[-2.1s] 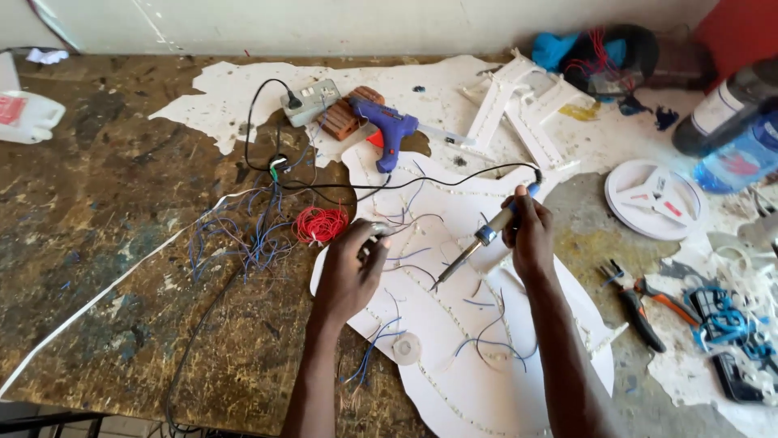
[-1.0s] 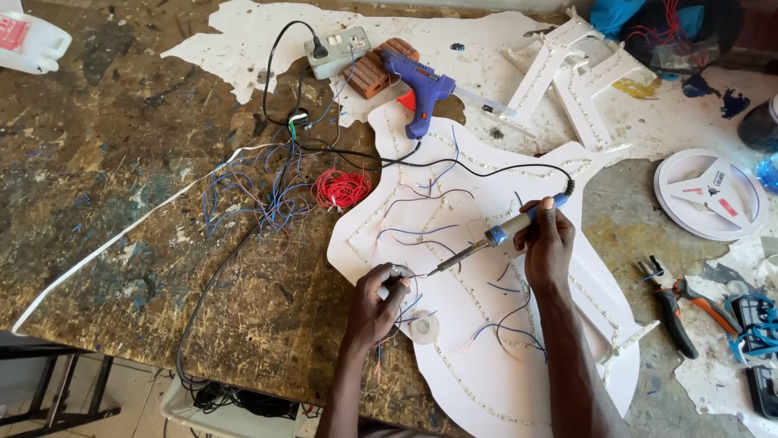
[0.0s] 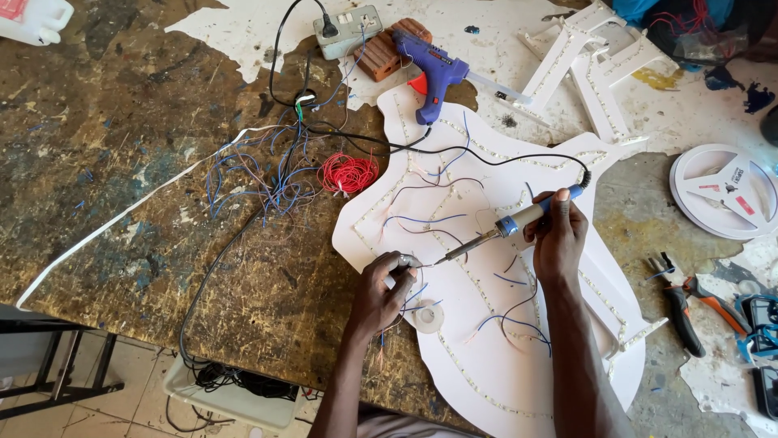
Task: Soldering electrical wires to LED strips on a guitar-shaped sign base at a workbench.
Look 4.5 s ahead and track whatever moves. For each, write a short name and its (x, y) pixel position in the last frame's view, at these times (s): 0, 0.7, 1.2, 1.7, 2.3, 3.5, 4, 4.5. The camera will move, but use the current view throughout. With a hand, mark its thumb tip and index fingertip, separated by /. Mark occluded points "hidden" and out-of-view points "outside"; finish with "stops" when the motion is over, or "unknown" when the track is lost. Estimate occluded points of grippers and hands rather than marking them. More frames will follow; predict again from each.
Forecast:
short blue wire piece: (411, 268) (411, 268) (411, 268) (411, 267) (394, 278) hidden hidden hidden
short blue wire piece: (434, 231) (434, 231) (434, 231) (434, 231) (434, 231) (428, 237) (418, 273) (418, 272)
left hand: (415, 271)/(420, 271) (415, 270)/(420, 270) (415, 270)/(421, 269) (416, 270)/(421, 269) (398, 280)/(402, 280) (409, 251)/(412, 248) (425, 280)/(422, 279) (420, 278)/(419, 281)
right hand: (567, 191)/(533, 201) (565, 191)/(532, 201) (564, 189)/(533, 201) (565, 191)/(533, 201) (568, 191)/(532, 203) (582, 186)/(545, 198) (567, 190)/(532, 201) (563, 191)/(529, 201)

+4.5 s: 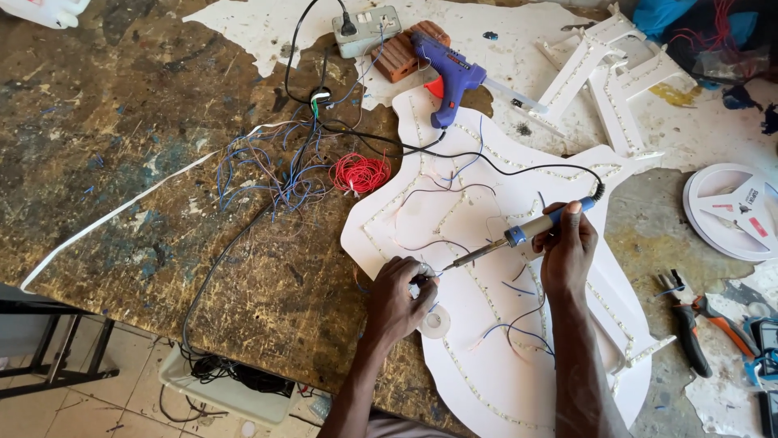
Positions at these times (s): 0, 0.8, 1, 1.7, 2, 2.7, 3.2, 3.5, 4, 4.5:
blue and grey soldering iron: (517, 235) (516, 236) (514, 235) (513, 236) (517, 234) (567, 245) (548, 241) (539, 242) (513, 236) (511, 235)
short blue wire piece: (439, 241) (439, 241) (439, 241) (439, 241) (439, 241) (469, 257) (460, 233) (436, 269) (429, 285) (429, 279)
left hand: (429, 282)/(429, 285) (428, 281)/(427, 283) (429, 281)/(427, 284) (429, 281)/(426, 284) (429, 282)/(429, 284) (452, 260)/(458, 255) (446, 233)/(448, 231) (429, 266)/(427, 265) (428, 281)/(423, 287) (428, 278)/(422, 283)
right hand: (580, 202)/(543, 211) (577, 202)/(543, 213) (575, 201)/(541, 212) (573, 203)/(539, 212) (578, 202)/(543, 211) (621, 204)/(583, 216) (604, 198)/(571, 211) (596, 202)/(559, 216) (575, 205)/(538, 218) (574, 205)/(537, 218)

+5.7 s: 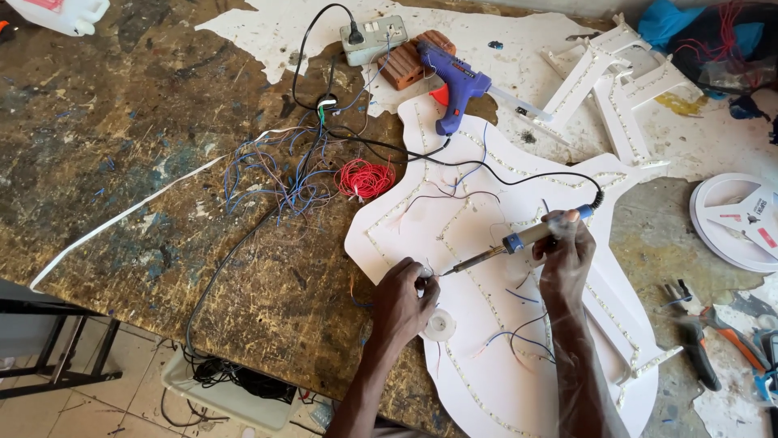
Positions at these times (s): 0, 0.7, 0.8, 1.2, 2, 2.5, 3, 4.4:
blue and grey soldering iron: (514, 242) (526, 238) (527, 238) (589, 200) (584, 229) (538, 234) (525, 240) (510, 239)
short blue wire piece: (430, 277) (418, 289) (417, 288) (421, 295) hidden hidden hidden hidden
short blue wire piece: (472, 193) (472, 193) (472, 193) (472, 193) (487, 195) (426, 212) (429, 280) (430, 277)
left hand: (433, 279)/(427, 286) (421, 288)/(417, 288) (419, 289)/(416, 290) (419, 296)/(414, 299) (478, 205)/(492, 199) (429, 216)/(431, 212) (434, 284)/(430, 285) (433, 281)/(429, 283)
right hand: (576, 212)/(543, 220) (588, 209)/(550, 219) (588, 210)/(555, 219) (646, 138)/(612, 171) (642, 191)/(609, 208) (595, 195)/(564, 212) (583, 201)/(551, 214) (567, 203)/(537, 214)

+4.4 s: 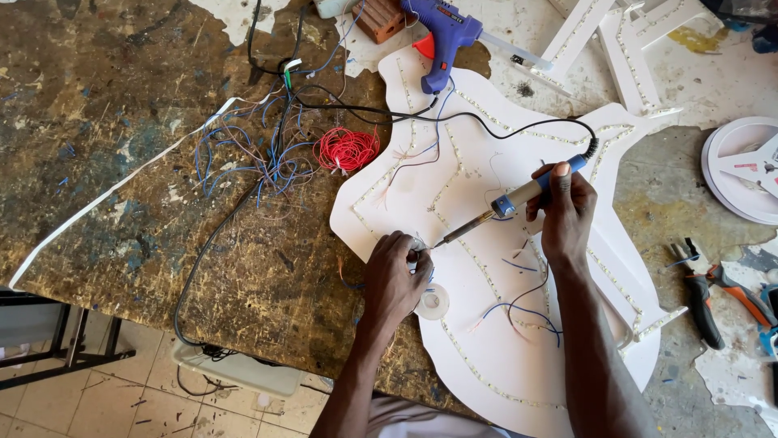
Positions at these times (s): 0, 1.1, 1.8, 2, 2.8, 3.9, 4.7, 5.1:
blue and grey soldering iron: (504, 206) (501, 207) (513, 200) (517, 199) (524, 197) stops
short blue wire piece: (421, 251) (419, 250) (407, 271) (401, 258) hidden hidden hidden hidden
short blue wire piece: (413, 164) (413, 164) (413, 164) (413, 164) (410, 182) (412, 234) (418, 255) (423, 260)
left hand: (424, 255)/(419, 257) (420, 256)/(420, 257) (404, 273)/(402, 272) (405, 258)/(404, 255) (406, 194)/(405, 191) (413, 238)/(416, 239) (421, 265)/(423, 261) (428, 266)/(433, 262)
right hand: (566, 163)/(533, 176) (560, 165)/(529, 177) (579, 162)/(542, 174) (585, 159)/(546, 173) (590, 154)/(550, 169) (585, 160)/(545, 173) (594, 161)/(553, 172) (596, 162)/(555, 173)

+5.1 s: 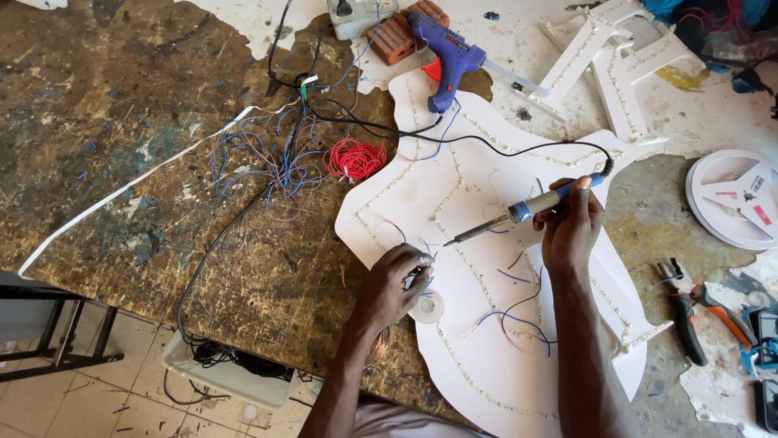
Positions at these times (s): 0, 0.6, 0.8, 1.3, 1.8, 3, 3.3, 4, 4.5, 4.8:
blue and grey soldering iron: (519, 212) (514, 211) (513, 211) (512, 210) (509, 211) (515, 208) (516, 209) (571, 146) (561, 177) (561, 179)
short blue wire piece: (423, 263) (424, 253) (424, 252) (423, 252) (422, 251) (404, 278) (405, 280) hidden hidden hidden
short blue wire piece: (442, 135) (442, 135) (442, 135) (442, 135) (442, 135) (442, 135) (442, 135) (442, 135) (442, 129) (450, 114)
left hand: (427, 270)/(432, 266) (430, 264)/(432, 261) (430, 263)/(432, 260) (431, 261)/(432, 259) (430, 261)/(431, 259) (404, 285)/(408, 283) (405, 293)/(402, 282) (376, 255)/(383, 248) (429, 151)/(429, 142) (452, 127)/(442, 122)
right hand: (587, 180)/(550, 188) (579, 179)/(544, 187) (578, 179)/(544, 188) (577, 178)/(543, 187) (572, 177)/(539, 188) (582, 179)/(545, 187) (581, 179)/(544, 189) (644, 116)/(616, 149) (623, 160)/(590, 170) (624, 160)/(590, 169)

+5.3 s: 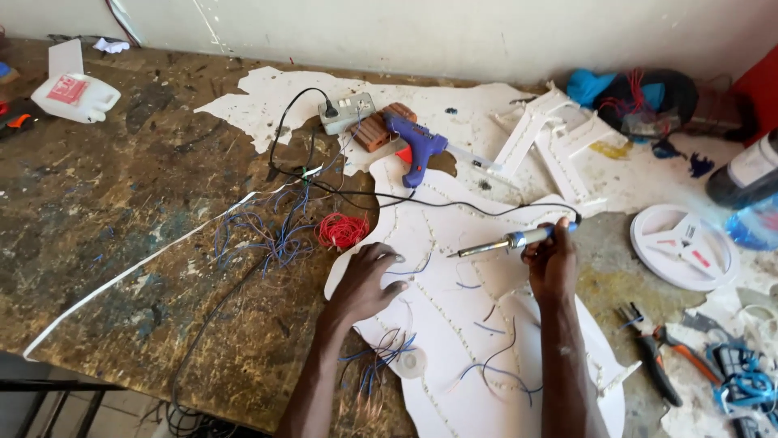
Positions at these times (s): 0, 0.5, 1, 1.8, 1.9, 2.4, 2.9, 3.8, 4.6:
blue and grey soldering iron: (517, 240) (529, 238) (492, 256) (481, 262) stops
short blue wire piece: (416, 270) (422, 259) (403, 312) stops
left hand: (402, 283)/(401, 265) (412, 264)/(412, 265) (403, 318)/(406, 315) (410, 315)/(406, 319) stops
right hand: (568, 219)/(541, 229) (575, 222)/(549, 228) (538, 222)/(514, 234) (525, 226)/(504, 238) stops

